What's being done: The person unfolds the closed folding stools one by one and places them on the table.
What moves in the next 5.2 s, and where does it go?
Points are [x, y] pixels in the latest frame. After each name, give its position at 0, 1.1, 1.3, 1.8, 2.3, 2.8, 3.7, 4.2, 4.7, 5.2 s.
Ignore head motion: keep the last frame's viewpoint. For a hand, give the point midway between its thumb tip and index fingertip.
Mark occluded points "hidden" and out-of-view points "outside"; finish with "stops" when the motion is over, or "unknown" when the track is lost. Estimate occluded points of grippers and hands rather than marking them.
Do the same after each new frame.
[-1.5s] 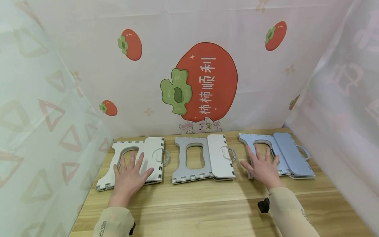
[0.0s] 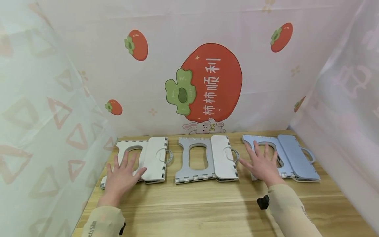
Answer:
left hand: [137, 161] [132, 171] [133, 177] [130, 185] [133, 178] [133, 177] stops
right hand: [240, 152] [225, 148] [220, 149] [210, 152] [198, 154] [187, 157] [170, 162] [169, 163] [165, 164] [163, 164]

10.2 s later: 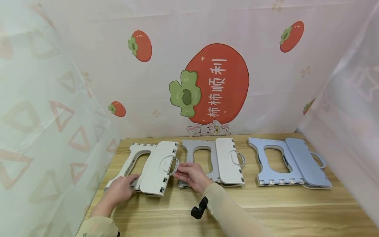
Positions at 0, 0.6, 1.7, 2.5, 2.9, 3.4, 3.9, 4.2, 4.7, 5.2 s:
white folding stool: [150, 165] [151, 165] [153, 163] [152, 162] [153, 162] [153, 161] [154, 160] stops
left hand: [133, 185] [133, 185] [136, 184] [137, 183] [137, 182] [138, 182] stops
right hand: [174, 167] [174, 165] [175, 161] [174, 159] [174, 157] [175, 156] [174, 154] [174, 154] [174, 151] [174, 149]

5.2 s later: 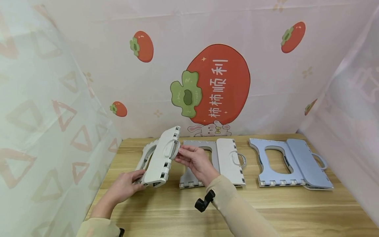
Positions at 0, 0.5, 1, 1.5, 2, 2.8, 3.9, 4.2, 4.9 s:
right hand: [175, 149] [174, 147] [174, 145] [175, 143] [174, 141] [172, 139] [171, 136] stops

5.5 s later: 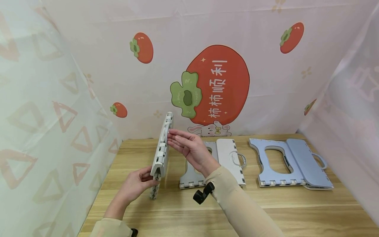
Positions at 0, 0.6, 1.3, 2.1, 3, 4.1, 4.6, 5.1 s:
right hand: [169, 135] [168, 134] [166, 134] [167, 136] [169, 157] [158, 182] stops

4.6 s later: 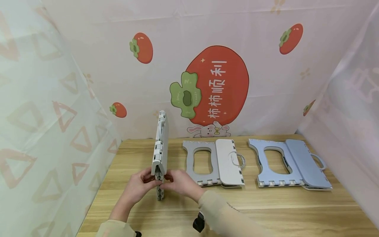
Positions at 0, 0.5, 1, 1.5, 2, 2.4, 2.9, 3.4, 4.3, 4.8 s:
white folding stool: [160, 154] [159, 154] [159, 154] [159, 154] [157, 155] [156, 155] [154, 155] [153, 155] stops
left hand: [157, 175] [156, 175] [156, 175] [155, 175] [152, 176] [150, 177] [148, 178] [146, 178] stops

